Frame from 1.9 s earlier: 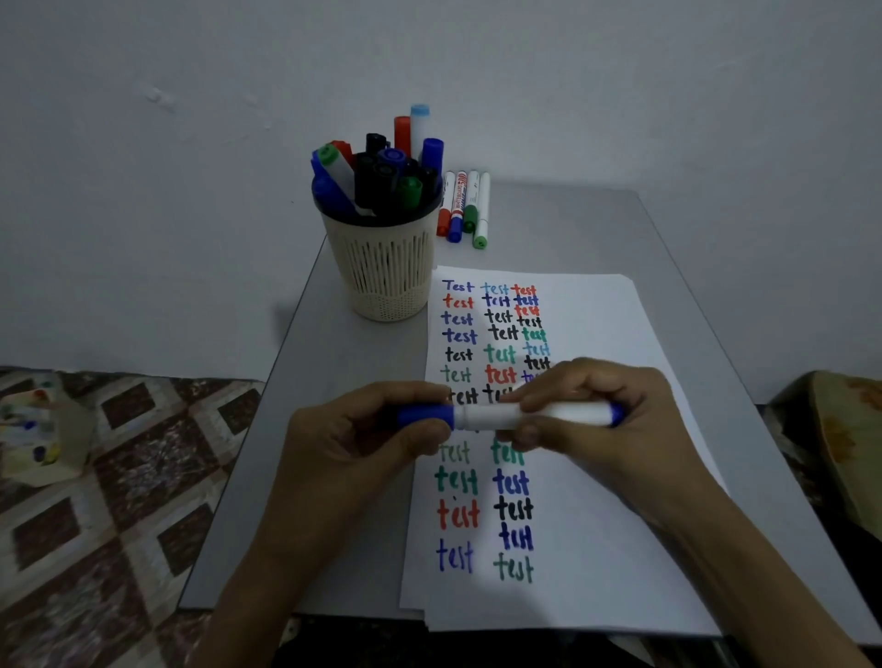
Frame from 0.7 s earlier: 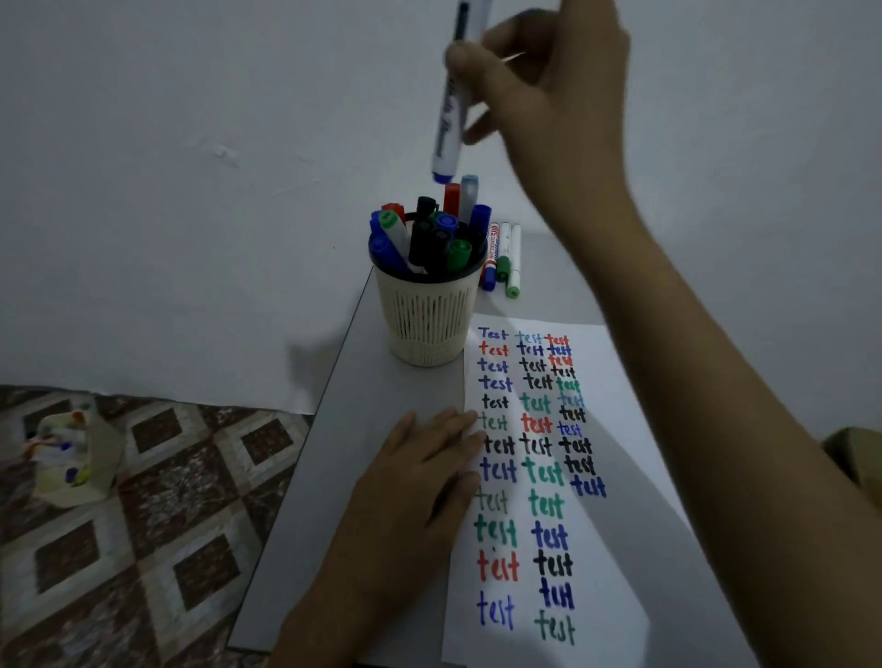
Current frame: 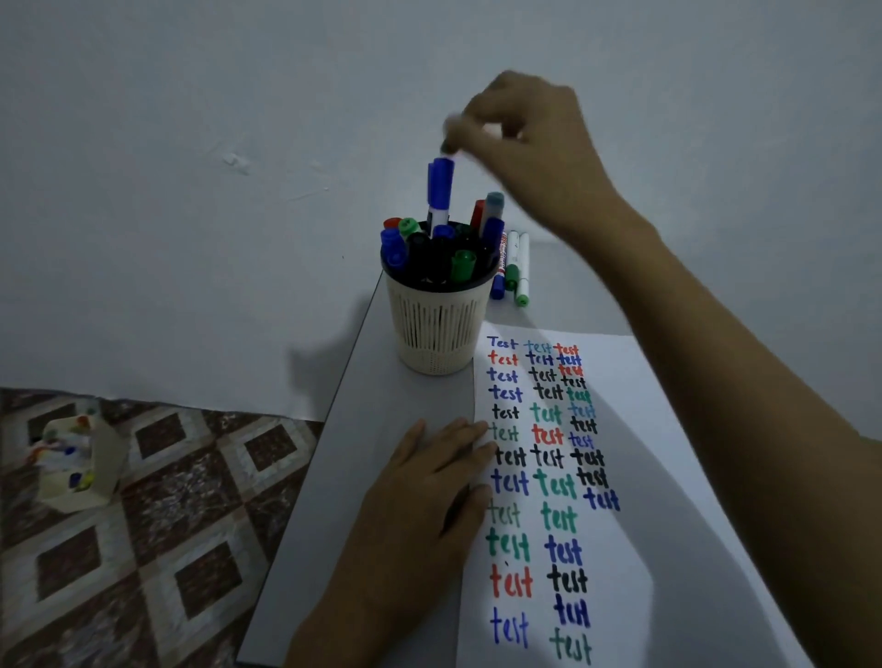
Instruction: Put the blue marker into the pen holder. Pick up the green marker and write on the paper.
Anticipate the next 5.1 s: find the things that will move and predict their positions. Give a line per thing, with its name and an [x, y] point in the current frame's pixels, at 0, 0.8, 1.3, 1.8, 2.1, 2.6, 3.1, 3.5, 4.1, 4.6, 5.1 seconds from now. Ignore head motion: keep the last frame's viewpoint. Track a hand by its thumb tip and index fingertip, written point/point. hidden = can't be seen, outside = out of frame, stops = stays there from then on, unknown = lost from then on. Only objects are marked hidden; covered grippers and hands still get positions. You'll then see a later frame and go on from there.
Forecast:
slim white marker with green ends: [524, 269] [550, 262] [607, 431] [664, 469] [731, 441] [759, 471] [736, 489] [722, 484] [726, 486] [743, 485] [737, 475]
right hand: [461, 108]/[454, 136] [545, 267]/[554, 267] [526, 489]/[534, 460] [568, 451]/[609, 488] [626, 412]/[623, 429] [603, 444]/[643, 456] [600, 472]/[649, 487] [596, 480]/[637, 490] [611, 494]/[648, 491] [621, 491]/[662, 494] [623, 480]/[667, 491]

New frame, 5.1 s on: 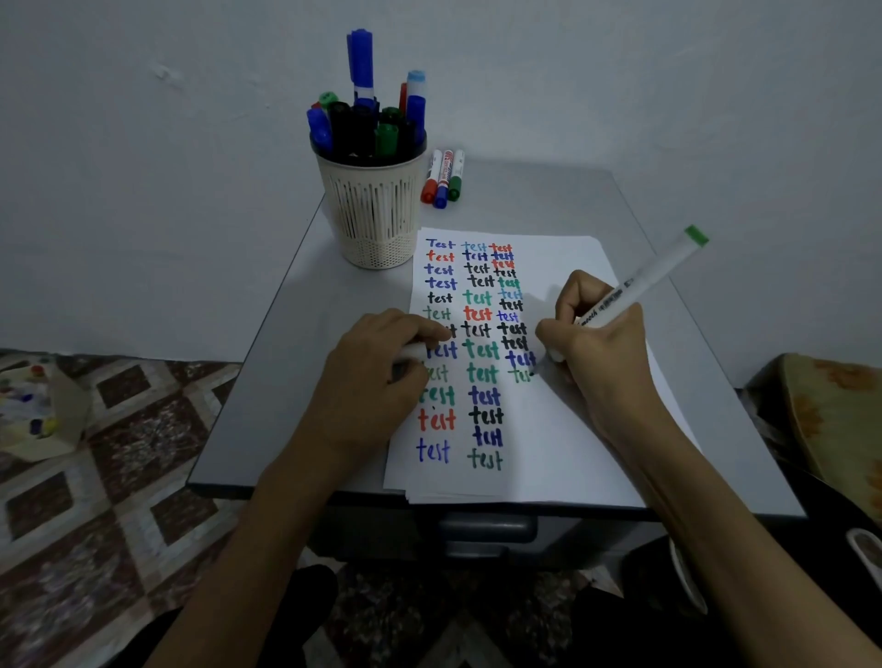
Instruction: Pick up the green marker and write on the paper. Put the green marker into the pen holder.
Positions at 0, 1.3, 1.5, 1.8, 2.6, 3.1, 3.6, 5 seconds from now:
slim white marker with green ends: [620, 299] [556, 328] [544, 329] [526, 322] [505, 178] outside [359, 86] [359, 86]
green-capped whiteboard marker: [456, 175] [456, 175] [456, 175] [456, 175] [456, 175] [456, 175] [456, 175] [588, 342]
left hand: [419, 357]/[444, 331] [464, 356]/[468, 325] [450, 341]/[453, 301] [414, 322]/[416, 279] [417, 366]/[406, 285] [414, 372]/[427, 315] [408, 370]/[428, 312] [461, 357]/[455, 287]
right hand: [540, 337]/[570, 329] [531, 283]/[546, 315] [513, 311]/[508, 317] [488, 304]/[484, 306] [501, 183]/[462, 123] [369, 10]/outside [479, 87]/[465, 62] [537, 309]/[561, 337]

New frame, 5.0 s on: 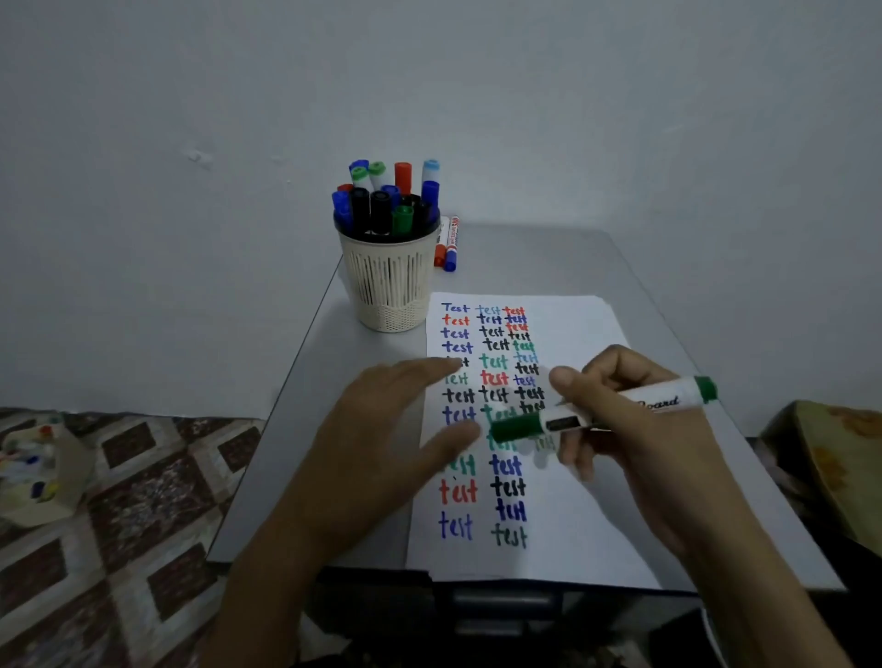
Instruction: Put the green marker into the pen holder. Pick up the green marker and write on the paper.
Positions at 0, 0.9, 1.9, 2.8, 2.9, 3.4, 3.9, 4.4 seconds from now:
green-capped whiteboard marker: [604, 409] [609, 436] [586, 422] [642, 346] [626, 366] [616, 394] [607, 399] [614, 396]
white paper with colored writing: [544, 434] [585, 436] [564, 425] [549, 427] stops
left hand: [482, 429]/[471, 356] [596, 456]/[606, 451] [433, 416]/[430, 378] [454, 432]/[441, 375] stops
right hand: [554, 381]/[578, 407] [557, 418]/[615, 429] [526, 443]/[552, 413] [600, 337]/[581, 316] [572, 367]/[566, 350] [539, 408]/[578, 409] [533, 419]/[569, 418] [540, 426]/[568, 419]

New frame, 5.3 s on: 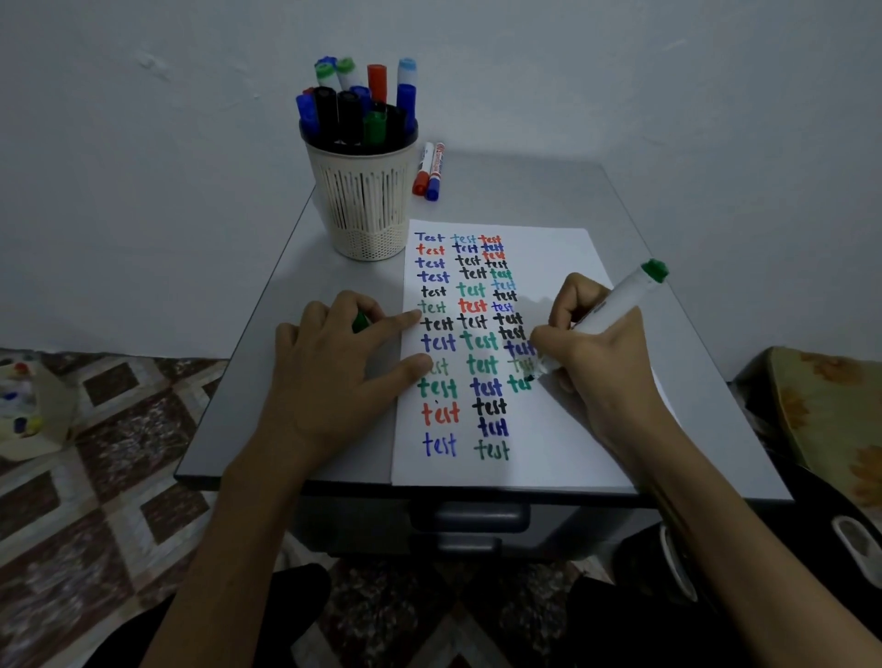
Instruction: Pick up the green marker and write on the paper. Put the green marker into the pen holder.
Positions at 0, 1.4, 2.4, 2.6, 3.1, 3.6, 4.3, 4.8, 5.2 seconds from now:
green-capped whiteboard marker: [601, 317] [581, 328] [497, 325] [483, 317] [489, 292] outside [393, 75] stops
blue marker with red lettering: [436, 172] [436, 172] [436, 172] [436, 172] [436, 172] [436, 172] [436, 172] [440, 175] [473, 138]
left hand: [426, 356]/[415, 302] [463, 375]/[478, 346] [447, 338]/[443, 314] [442, 337]/[439, 313] [447, 356]/[425, 281] [438, 353]/[438, 327] [430, 351]/[436, 327] stops
right hand: [527, 344]/[551, 338] [549, 287]/[581, 320] [472, 288]/[511, 315] [481, 280]/[490, 303] [490, 312]/[484, 289] [414, 13]/outside [456, 35]/[436, 18] [426, 191]/[449, 196] [457, 173]/[479, 156]

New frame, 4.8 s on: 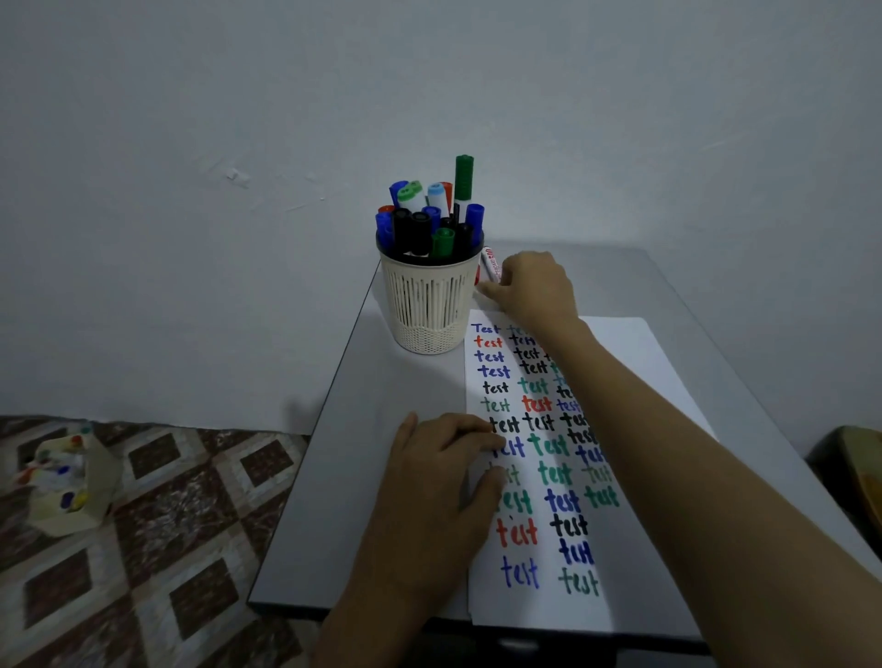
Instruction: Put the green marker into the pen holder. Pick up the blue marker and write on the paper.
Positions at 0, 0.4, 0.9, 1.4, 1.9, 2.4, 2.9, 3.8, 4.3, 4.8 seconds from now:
blue marker with red lettering: [492, 267] [526, 236] [651, 435] [691, 477] [735, 444] [725, 451] [713, 453] [711, 456] [722, 456] [724, 455]
left hand: [505, 460]/[511, 431] [508, 462]/[508, 433] [579, 486]/[549, 401] [623, 508]/[620, 479] [594, 497]/[594, 452] [526, 500]/[528, 440] [517, 498]/[525, 458] [517, 499]/[523, 469] stops
right hand: [481, 283]/[502, 287] [514, 270]/[532, 251] [553, 441]/[574, 441] [606, 455]/[642, 481] [660, 401]/[677, 421] [599, 451]/[644, 453] [605, 453]/[648, 471] [605, 473]/[656, 483] [612, 468]/[652, 479] [620, 468]/[665, 482]

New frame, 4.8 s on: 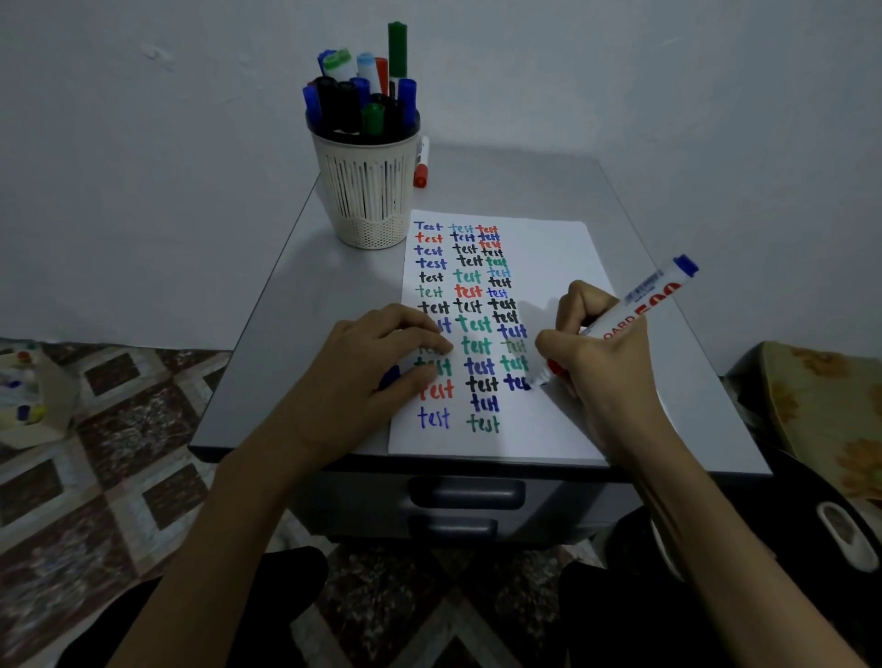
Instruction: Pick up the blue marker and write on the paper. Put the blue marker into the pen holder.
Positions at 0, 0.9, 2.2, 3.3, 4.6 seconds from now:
blue marker with red lettering: [616, 318] [647, 320] [549, 340] [498, 251] [421, 61]
left hand: [437, 363]/[449, 346] [449, 376]/[454, 336] [462, 363]/[463, 325] [409, 344]/[389, 265] [395, 344]/[416, 295]
right hand: [534, 341]/[566, 345] [558, 313]/[600, 328] [531, 303]/[577, 335] [478, 236]/[477, 240] [409, 181]/[425, 189]

